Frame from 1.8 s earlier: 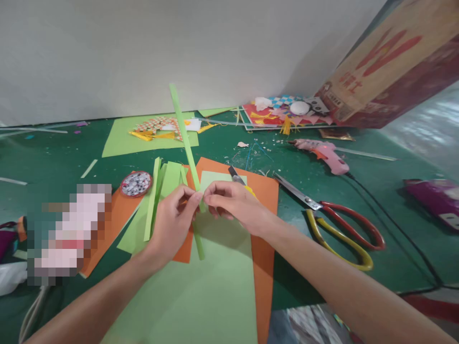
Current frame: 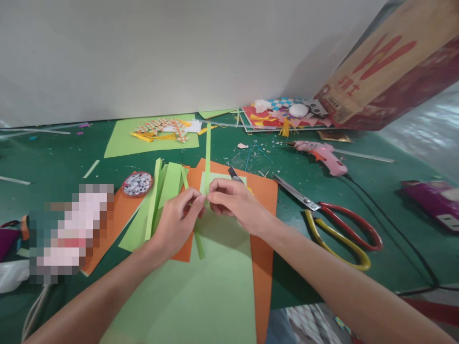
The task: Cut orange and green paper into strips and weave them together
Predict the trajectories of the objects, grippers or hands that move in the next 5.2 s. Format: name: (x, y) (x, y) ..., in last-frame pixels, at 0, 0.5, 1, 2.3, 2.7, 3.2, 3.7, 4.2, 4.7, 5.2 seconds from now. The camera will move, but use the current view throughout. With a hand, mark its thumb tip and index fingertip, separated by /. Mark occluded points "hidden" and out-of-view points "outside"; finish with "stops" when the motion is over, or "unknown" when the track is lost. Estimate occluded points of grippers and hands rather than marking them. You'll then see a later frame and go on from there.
folded green paper strip: (208, 164) (221, 163) (227, 171) (214, 198) (210, 206) (202, 220) (194, 233) (183, 253) (183, 253) (208, 206)
left hand: (204, 196)/(200, 213) (205, 205)/(201, 218) (205, 214)/(201, 224) (207, 210)/(199, 229) (207, 210)/(200, 227) (208, 209)/(200, 228) (208, 210)/(200, 227) (208, 209)/(200, 227) (207, 204)/(200, 224) (186, 179)/(186, 194)
right hand: (208, 198)/(215, 201) (213, 206)/(217, 205) (216, 206)/(219, 210) (220, 200)/(223, 206) (219, 201)/(220, 205) (219, 200)/(220, 204) (222, 196)/(226, 200) (222, 197)/(223, 199) (238, 171)/(239, 174) (200, 198)/(215, 211)

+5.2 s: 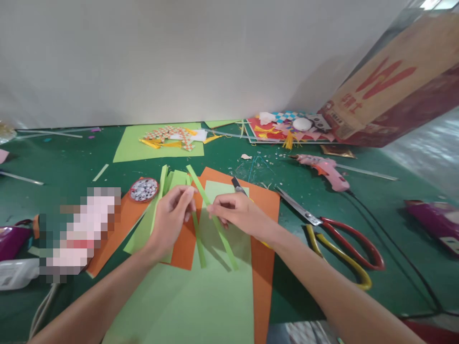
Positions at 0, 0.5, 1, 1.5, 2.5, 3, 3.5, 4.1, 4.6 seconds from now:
folded green paper strip: (213, 216) (205, 222) (202, 218) (202, 219) (208, 201) stops
yellow utility knife: (252, 210) (252, 210) (252, 210) (252, 214) (265, 257) (261, 267) (259, 266) (249, 283) (250, 280)
left hand: (193, 189)/(193, 203) (173, 184)/(165, 211) (242, 282)/(218, 298) (208, 246)/(210, 222) (215, 234)/(215, 232) (216, 237)/(216, 232) (216, 236)/(217, 233) stops
right hand: (206, 208)/(220, 221) (205, 212)/(207, 216) (200, 218)/(193, 208) (236, 184)/(227, 176) (287, 269)/(257, 251) (282, 277)/(252, 261) (281, 279)/(250, 259) (268, 297)/(242, 271) (270, 294)/(245, 269)

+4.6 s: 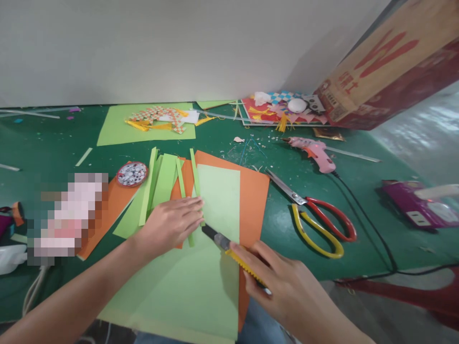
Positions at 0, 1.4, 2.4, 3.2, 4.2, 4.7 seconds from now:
yellow utility knife: (236, 256) (243, 253) (235, 246) (232, 242) stops
left hand: (203, 218)/(203, 218) (208, 225)/(202, 216) (206, 222)/(201, 220) (206, 222)/(199, 220) (209, 226)/(201, 206) (210, 220)/(202, 206)
right hand: (252, 266)/(231, 246) (260, 263)/(238, 243) (250, 256)/(231, 237) (246, 251)/(227, 231) stops

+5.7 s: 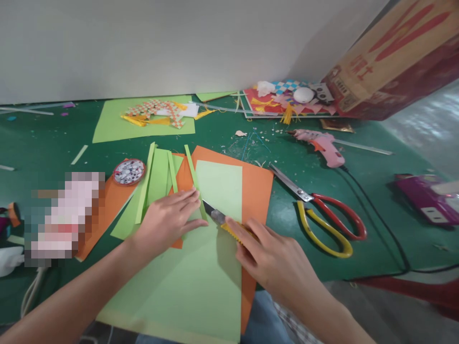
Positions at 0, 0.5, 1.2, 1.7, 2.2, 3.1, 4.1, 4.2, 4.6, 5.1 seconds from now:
folded green paper strip: (196, 183) (201, 190) (201, 191) (201, 191) (203, 197) hidden (205, 211) (205, 211) (205, 212) (208, 224)
yellow utility knife: (231, 229) (235, 236) (235, 236) (232, 224) (234, 231) (234, 226) (233, 231) (233, 228) (232, 216) (232, 222)
left hand: (209, 221)/(201, 204) (212, 227)/(206, 213) (213, 225)/(206, 202) (213, 225)/(206, 203) (215, 225)/(208, 209) unknown
right hand: (246, 238)/(228, 219) (249, 248)/(232, 228) (250, 246)/(231, 225) (247, 236)/(228, 216) (247, 242)/(230, 222) (247, 234)/(229, 215) (245, 237)/(229, 219) (245, 236)/(229, 217) (244, 223)/(227, 206) (245, 229)/(228, 212)

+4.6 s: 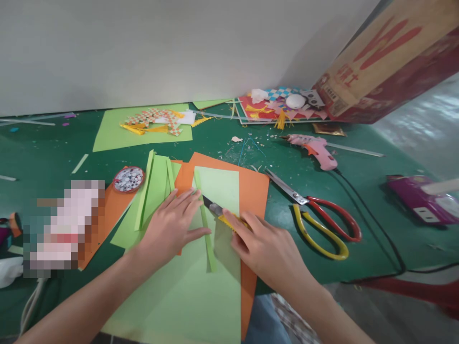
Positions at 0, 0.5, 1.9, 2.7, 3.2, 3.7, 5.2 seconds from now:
folded green paper strip: (204, 218) (207, 230) (210, 247) stops
folded green paper strip: (174, 199) (174, 199) (174, 199) (174, 199) (174, 199) (173, 206) (189, 203)
yellow utility knife: (229, 222) (230, 227) (230, 227) (229, 216) (231, 204) (253, 210) (253, 210)
left hand: (212, 229)/(204, 204) (215, 236)/(207, 211) (209, 221)/(207, 208) (210, 222)/(204, 204) (208, 223)/(202, 205) (175, 192)/(178, 189) (185, 200)/(186, 190)
right hand: (242, 228)/(225, 211) (243, 235)/(226, 217) (243, 235)/(226, 218) (239, 221)/(222, 205) (239, 212)/(228, 196) (226, 260)/(215, 235) (208, 211)/(199, 193)

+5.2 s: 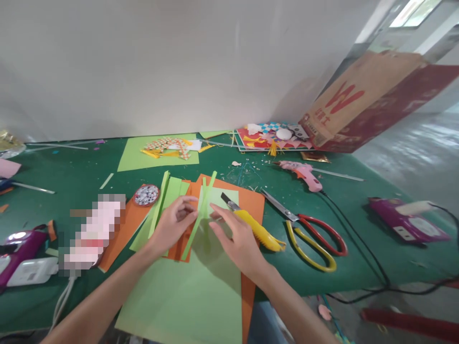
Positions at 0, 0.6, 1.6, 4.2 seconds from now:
folded green paper strip: (207, 218) (205, 209) stops
folded green paper strip: (200, 214) (213, 207) stops
left hand: (197, 211)/(198, 204) (210, 232)/(210, 235) (214, 235)/(213, 236) (219, 240)/(220, 234)
right hand: (215, 221)/(208, 206) (216, 213)/(209, 196) (222, 231)/(216, 222) unknown

